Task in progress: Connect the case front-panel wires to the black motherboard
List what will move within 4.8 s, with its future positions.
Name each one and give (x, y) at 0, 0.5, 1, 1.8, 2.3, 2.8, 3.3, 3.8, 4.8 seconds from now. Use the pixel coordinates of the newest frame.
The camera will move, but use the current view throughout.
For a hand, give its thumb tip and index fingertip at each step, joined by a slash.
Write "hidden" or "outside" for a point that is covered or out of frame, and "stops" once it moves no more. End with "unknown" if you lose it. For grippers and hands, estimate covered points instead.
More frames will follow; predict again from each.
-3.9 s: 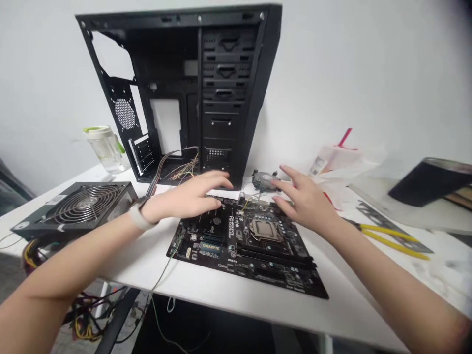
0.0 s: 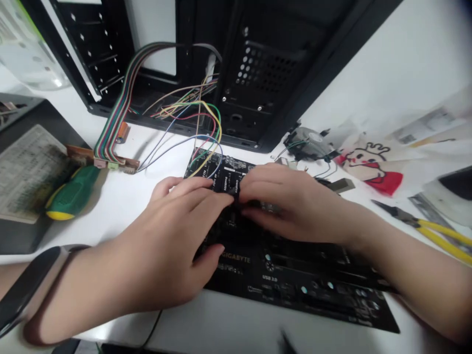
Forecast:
left hand: (215, 235)/(230, 210) (212, 233)/(233, 200) (214, 237)/(234, 200) (215, 237)/(230, 207) (213, 237)/(230, 205) (214, 237)/(229, 206) (208, 232)/(230, 197) (221, 219)/(228, 201) (222, 220)/(230, 202)
right hand: (245, 205)/(241, 210) (243, 210)/(236, 212) (242, 208)/(238, 215) (243, 208)/(241, 211) (245, 208)/(240, 214) (243, 208)/(240, 215) (243, 207)/(240, 207) (253, 210)/(240, 213) (253, 216)/(237, 214)

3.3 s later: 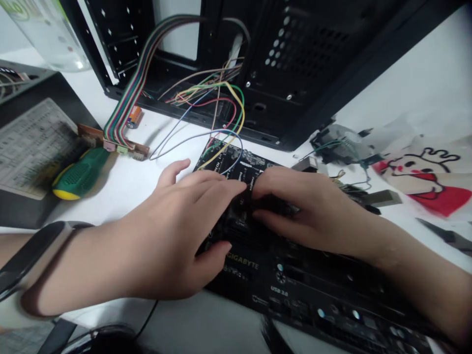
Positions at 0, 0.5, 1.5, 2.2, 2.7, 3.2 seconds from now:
left hand: (217, 230)/(245, 195) (232, 218)/(242, 199) (233, 219)/(243, 201) (235, 215)/(244, 198) (238, 217)/(244, 196) (250, 204)/(247, 198)
right hand: (258, 208)/(255, 208) (271, 213)/(254, 213) (269, 219)/(250, 215) (271, 217)/(252, 213) (270, 219)/(252, 214) outside

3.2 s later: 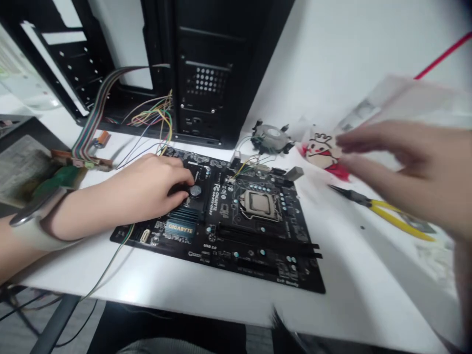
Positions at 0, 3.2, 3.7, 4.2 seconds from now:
yellow-handled needle-nose pliers: (382, 208) hidden (251, 192) (250, 191)

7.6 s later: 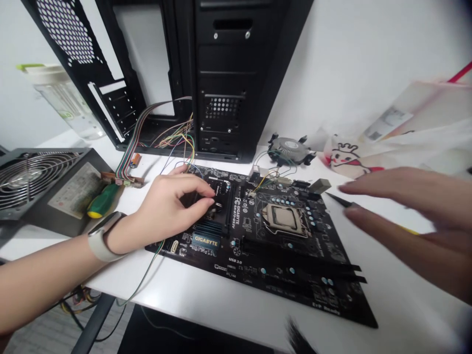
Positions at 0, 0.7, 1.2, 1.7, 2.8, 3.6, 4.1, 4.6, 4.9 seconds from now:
silver coin cell battery: (216, 199) (213, 220) (221, 214) (230, 220) (245, 193) (219, 201) (219, 205) stops
left hand: (209, 197)/(211, 200) (214, 219)/(209, 221) (211, 211)/(211, 219) (216, 215)/(221, 217) (201, 203)/(217, 187) (204, 208)/(218, 173) stops

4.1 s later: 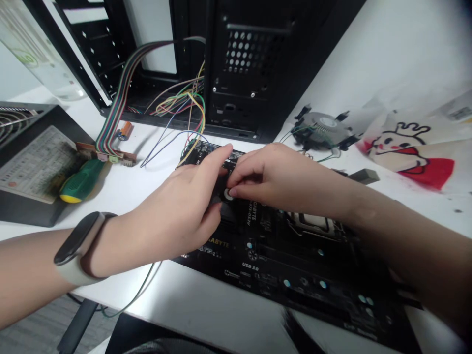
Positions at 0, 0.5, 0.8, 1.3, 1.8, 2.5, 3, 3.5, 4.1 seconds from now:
left hand: (213, 198)/(236, 148) (213, 199)/(232, 149) (214, 199)/(234, 150) (212, 201)/(232, 148) (211, 198)/(230, 152) (220, 196)/(232, 188) (213, 197)/(222, 201) (220, 193)/(234, 197) (216, 197)/(229, 197)
right hand: (231, 191)/(227, 199) (232, 207)/(232, 206) (227, 216)/(239, 214) (220, 221)/(243, 218) (245, 213)/(239, 202) (387, 216)/(375, 201) (381, 214)/(369, 202) (358, 234)/(329, 221) (351, 235)/(317, 216)

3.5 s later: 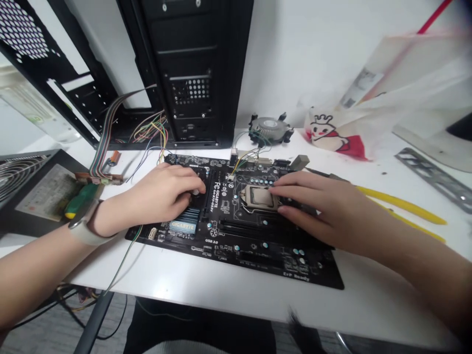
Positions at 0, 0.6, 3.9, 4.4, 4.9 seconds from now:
yellow-handled needle-nose pliers: (372, 197) (372, 197) (257, 193) (254, 189) (251, 186)
left hand: (187, 192)/(201, 194) (186, 196)/(199, 195) (197, 195)/(200, 191) stops
right hand: (282, 202)/(268, 198) (280, 204)/(263, 197) (267, 194)/(268, 211) unknown

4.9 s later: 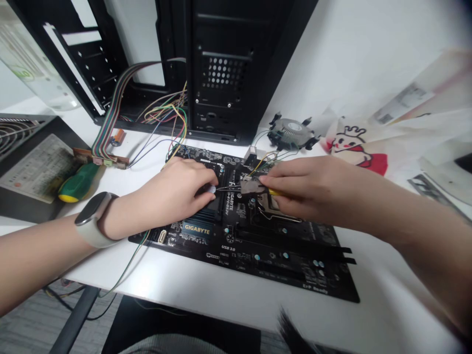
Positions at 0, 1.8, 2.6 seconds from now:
silver coin cell battery: (212, 189) hidden (207, 169)
yellow-handled needle-nose pliers: (271, 190) (285, 180) (352, 183)
left hand: (211, 192)/(212, 189) (209, 186)/(211, 182) (204, 165)/(208, 170)
right hand: (270, 191)/(262, 194) (287, 178)/(285, 187) (346, 187)/(342, 182)

